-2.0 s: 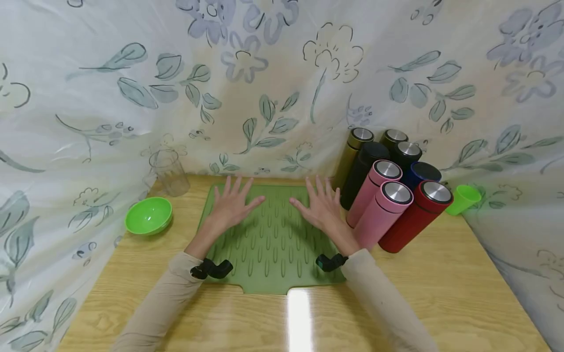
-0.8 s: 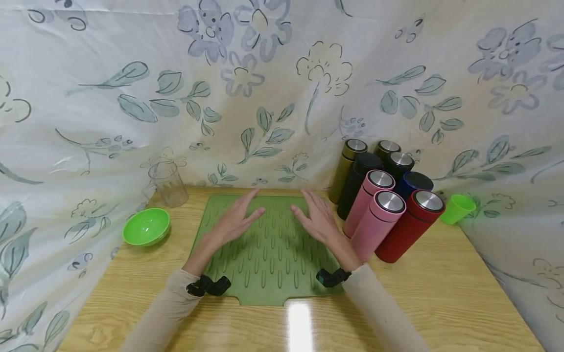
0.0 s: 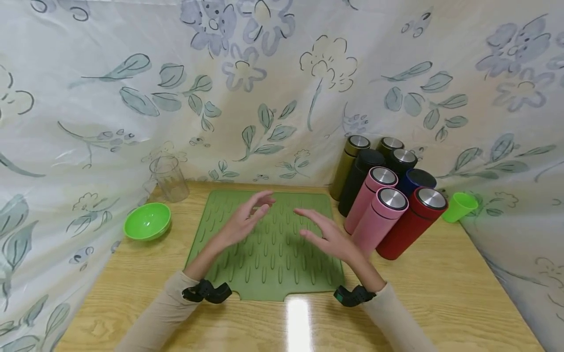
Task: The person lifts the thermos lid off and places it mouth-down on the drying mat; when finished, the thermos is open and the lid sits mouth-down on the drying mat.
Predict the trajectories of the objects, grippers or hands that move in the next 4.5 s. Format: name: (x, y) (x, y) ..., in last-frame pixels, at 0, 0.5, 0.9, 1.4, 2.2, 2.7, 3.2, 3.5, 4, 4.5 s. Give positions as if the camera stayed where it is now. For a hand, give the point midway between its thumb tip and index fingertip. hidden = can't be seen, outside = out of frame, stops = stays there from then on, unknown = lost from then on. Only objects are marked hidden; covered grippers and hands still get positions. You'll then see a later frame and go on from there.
red thermos body: (407, 230) (407, 230) (407, 230) (407, 230) (407, 229) (407, 230) (437, 244) (384, 255) (385, 259) (381, 261)
red thermos lid with steel top: (429, 202) (429, 202) (429, 202) (429, 202) (429, 202) (429, 203) (447, 213) (335, 239) (330, 250) (326, 254)
left hand: (273, 200) (283, 208) (302, 215) (321, 215) (328, 215) (321, 217) (323, 227) (328, 249) (331, 260) (328, 264)
right hand: (299, 221) (341, 232) (383, 237) (448, 213) (424, 220) (418, 223) (429, 232) (373, 252) (363, 259) (358, 262)

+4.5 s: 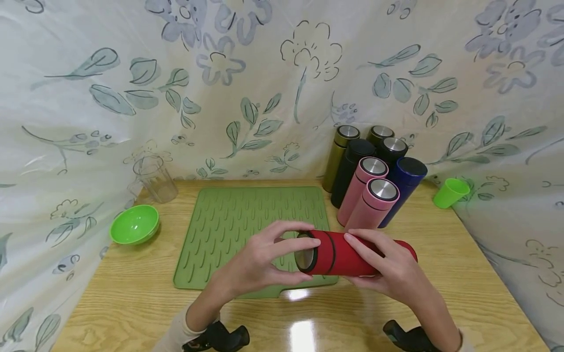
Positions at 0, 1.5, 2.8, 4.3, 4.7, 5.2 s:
red thermos body: (372, 256) (363, 255) stops
red thermos lid with steel top: (315, 252) (305, 247) (307, 244) (305, 244) (305, 246) (304, 249)
left hand: (316, 263) (312, 252) (311, 249) (313, 249) (315, 258) (316, 260)
right hand: (348, 259) (338, 258) (340, 254) (338, 255) stops

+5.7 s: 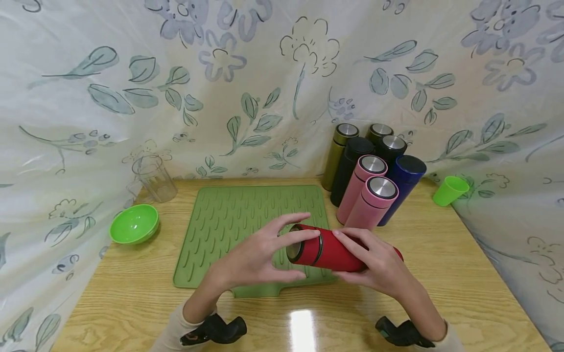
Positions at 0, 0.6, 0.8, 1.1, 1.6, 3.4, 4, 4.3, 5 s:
red thermos body: (358, 253) (356, 251) (356, 251) (354, 250) (349, 245) (446, 237) (457, 232) (458, 226) (445, 185)
red thermos lid with steel top: (303, 244) (300, 242) (301, 241) (301, 238) (291, 231) (212, 193) stops
left hand: (313, 255) (308, 246) (308, 245) (307, 241) (296, 231) (217, 192) stops
right hand: (336, 255) (337, 254) (337, 253) (339, 251) (343, 248) (465, 224) (476, 220) (471, 213) (460, 168)

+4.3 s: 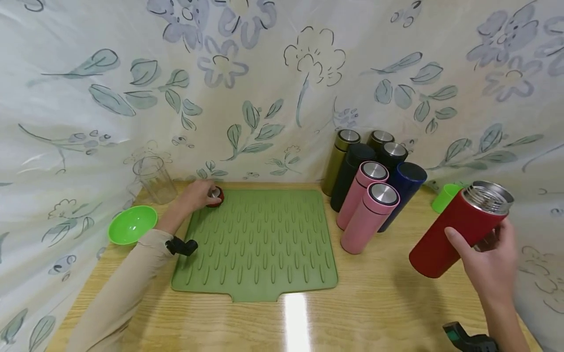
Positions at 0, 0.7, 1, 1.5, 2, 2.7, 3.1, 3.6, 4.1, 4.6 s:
red thermos body: (457, 233) (444, 192) (440, 187) (436, 179) (435, 173) stops
pink thermos body: (364, 226) (364, 226) (364, 226) (364, 226) (364, 226) (364, 226) (364, 226) (364, 226) (363, 228) (363, 238)
pink thermos lid with steel top: (382, 197) (382, 197) (382, 197) (382, 197) (382, 197) (382, 197) (382, 197) (382, 197) (382, 198) (377, 209)
left hand: (218, 198) (218, 196) (216, 195) (216, 195) (216, 195) (216, 195) (217, 193) (268, 209) (281, 219) (293, 235)
right hand: (470, 220) (460, 176) (454, 171) (449, 166) (444, 160) (444, 162) (454, 176) (379, 224) (371, 225) (367, 231)

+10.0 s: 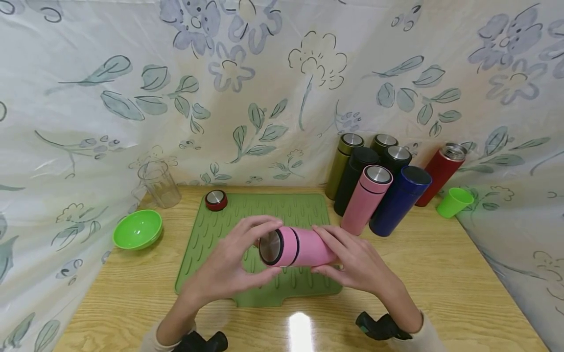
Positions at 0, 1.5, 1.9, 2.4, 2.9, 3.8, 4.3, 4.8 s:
pink thermos body: (319, 248) (317, 249) (314, 249) (317, 247) (318, 247) (318, 246) (320, 238) (336, 227)
pink thermos lid with steel top: (279, 246) (277, 246) (274, 248) (277, 245) (277, 244) (274, 241) (240, 217) (226, 205)
left hand: (284, 250) (284, 250) (282, 244) (285, 249) (284, 249) (280, 243) (246, 217) (228, 204)
right hand: (314, 252) (313, 252) (312, 253) (314, 250) (315, 251) (315, 251) (324, 243) (342, 228)

